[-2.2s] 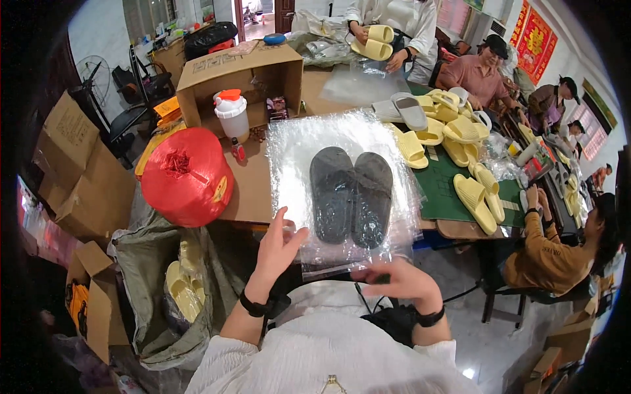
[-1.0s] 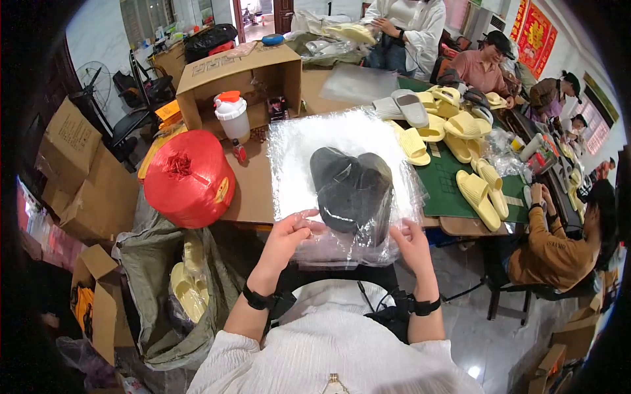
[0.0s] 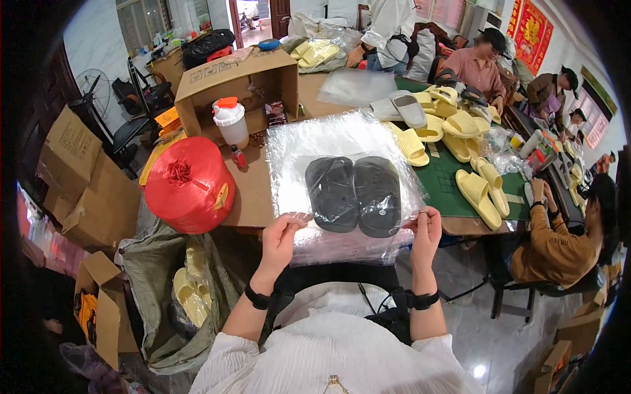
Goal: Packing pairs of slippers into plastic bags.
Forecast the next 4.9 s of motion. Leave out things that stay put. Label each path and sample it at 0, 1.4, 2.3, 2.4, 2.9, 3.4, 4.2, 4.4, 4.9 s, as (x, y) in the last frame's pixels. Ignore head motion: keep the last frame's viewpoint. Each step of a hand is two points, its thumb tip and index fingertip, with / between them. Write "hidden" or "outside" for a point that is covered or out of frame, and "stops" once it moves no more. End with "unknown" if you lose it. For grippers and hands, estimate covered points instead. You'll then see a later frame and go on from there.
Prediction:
black slippers in clear plastic bag: (353, 196) (313, 192) (183, 279) hidden hidden hidden hidden hidden hidden
pair of yellow slippers: (482, 194) (482, 194) (482, 194) (482, 194) (482, 194) (482, 194) (484, 194) (483, 190) (468, 194)
left hand: (297, 224)/(303, 223) (312, 246)/(311, 225) (202, 307)/(194, 300) (220, 293)/(218, 287) (230, 277)/(231, 273) (224, 267)/(217, 258) (330, 230)/(330, 210) (329, 234)/(329, 213) (329, 236)/(328, 215)
right hand: (421, 213)/(418, 210) (361, 250)/(376, 216) (366, 237)/(378, 212) (370, 238)/(383, 214) (367, 238)/(379, 214) (368, 237)/(378, 214) (475, 193)/(485, 185) (486, 193)/(497, 186) (475, 194)/(477, 195)

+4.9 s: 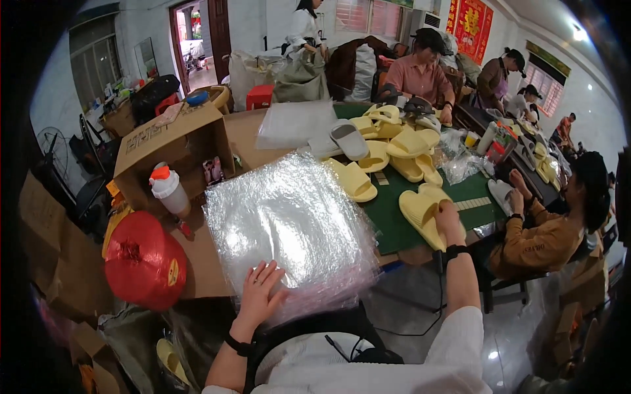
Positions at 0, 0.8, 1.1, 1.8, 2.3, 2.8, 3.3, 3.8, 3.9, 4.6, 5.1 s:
pair of yellow slippers: (430, 214) (404, 256) (409, 275) (392, 281) (391, 281) (331, 316) (329, 298) (286, 249) (283, 248) (301, 249) (297, 255)
clear plastic bag: hidden hidden (289, 238) (289, 238) (288, 239) (289, 238) (289, 242) (286, 245) (286, 246) (297, 262) (304, 266)
left hand: (286, 293)/(281, 272) (295, 300)/(285, 268) (302, 292)/(292, 261) (304, 318)/(298, 282) (291, 292)/(294, 278) (280, 278)/(284, 272) (313, 306)/(328, 289) (302, 315)/(324, 305) (291, 312)/(314, 303) (298, 334)/(316, 324) (252, 302)/(255, 304)
right hand: (437, 211)/(440, 210) (413, 255)/(419, 258) (419, 273)/(421, 268) (401, 279)/(401, 272) (399, 279)/(401, 271) (355, 316)/(352, 306) (336, 300)/(340, 293) (294, 257)/(294, 248) (291, 256)/(292, 248) (298, 246)/(305, 236) (357, 357)/(348, 349)

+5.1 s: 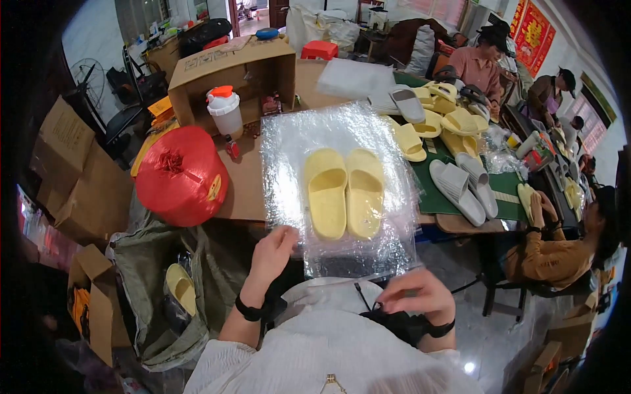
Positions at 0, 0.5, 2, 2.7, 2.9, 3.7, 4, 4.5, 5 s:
pair of yellow slippers: (345, 193) (345, 193) (359, 205) (346, 199) (314, 205) (163, 278) (169, 262) (178, 258) (178, 260)
clear plastic bag: (353, 205) (358, 207) (360, 198) (351, 195) (318, 200) (164, 278) (170, 261) (179, 258) (180, 260)
left hand: (294, 231)/(293, 235) (311, 242)/(314, 256) (321, 249)/(321, 234) (340, 259)/(342, 242) (311, 263)/(310, 242) (177, 301)/(179, 297) (183, 265)/(188, 266) (178, 270)/(166, 273) (294, 239)/(289, 215)
right hand: (392, 301)/(385, 291) (425, 236)/(422, 233) (388, 244)/(389, 224) (367, 252)/(384, 227) (351, 272)/(361, 236) (363, 256)/(374, 226) (366, 257)/(376, 229) (437, 238)/(446, 227) (462, 193)/(477, 186)

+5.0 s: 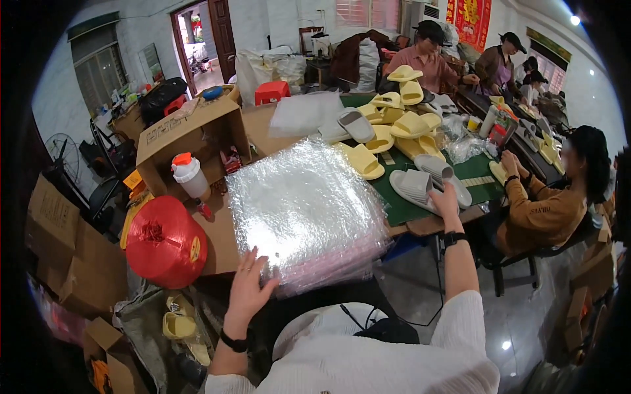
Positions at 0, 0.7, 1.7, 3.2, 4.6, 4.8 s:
pair of light gray slippers: (430, 187) (407, 212) (412, 238) (365, 266) (314, 220) (314, 220)
clear plastic bag: hidden (304, 212) (304, 212) (306, 213) (315, 222) (316, 225)
left hand: (274, 280)/(264, 259) (301, 276)/(294, 248) (314, 282)/(307, 248) (329, 261)/(334, 242) (288, 280)/(285, 261) (282, 268)/(266, 254)
right hand: (429, 192)/(443, 181) (406, 209)/(418, 208) (422, 239)/(421, 234) (368, 266)/(375, 261) (339, 286)/(335, 262) (395, 277)/(391, 280)

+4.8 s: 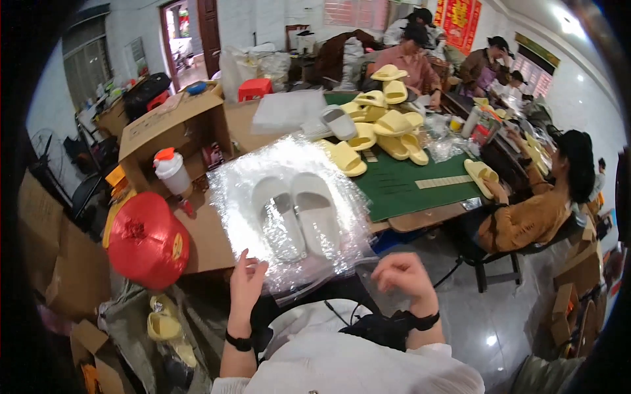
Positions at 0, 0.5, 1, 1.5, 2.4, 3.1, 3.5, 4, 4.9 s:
pair of light gray slippers: (297, 217) (298, 217) (295, 222) (301, 223) (307, 234) (240, 235) (99, 326) (165, 356) (158, 362)
clear plastic bag: (299, 222) (300, 223) (298, 227) (301, 223) (304, 228) (242, 234) (98, 323) (164, 355) (161, 361)
left hand: (264, 265)/(248, 251) (273, 274)/(274, 271) (260, 274)/(263, 273) (255, 271)/(262, 269) (277, 269)/(277, 259) (246, 293)/(241, 275) (135, 359)/(122, 356) (188, 369)/(178, 367) (182, 340)/(166, 342)
right hand: (379, 274)/(374, 276) (365, 243)/(364, 238) (360, 251)/(359, 249) (375, 237)/(373, 237) (343, 260)/(346, 239) (307, 286)/(306, 243) (313, 257)/(318, 231) (325, 252)/(327, 225) (318, 253)/(322, 227)

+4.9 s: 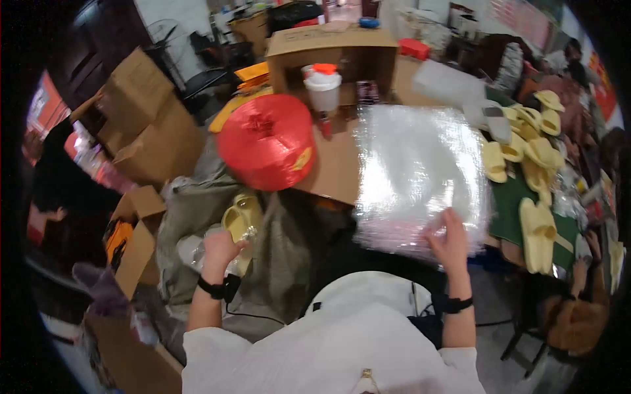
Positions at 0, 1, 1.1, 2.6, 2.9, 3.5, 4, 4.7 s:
pair of yellow slippers: (537, 234) (539, 233) (538, 231) (498, 264) (494, 263) (488, 263) (488, 261) (459, 253)
left hand: (247, 246)/(228, 240) (410, 219)/(414, 195) (410, 219)/(414, 195) (421, 225)/(426, 209) (415, 232)/(425, 214) (411, 247)/(428, 216) (414, 204)/(419, 207) (435, 229)/(449, 222)
right hand: (429, 234)/(447, 213) (532, 230)/(544, 228) (534, 231)/(546, 229) (502, 266)/(511, 253) (497, 265)/(506, 253) (493, 264)/(502, 253) (491, 264)/(501, 252) (454, 251)/(461, 247)

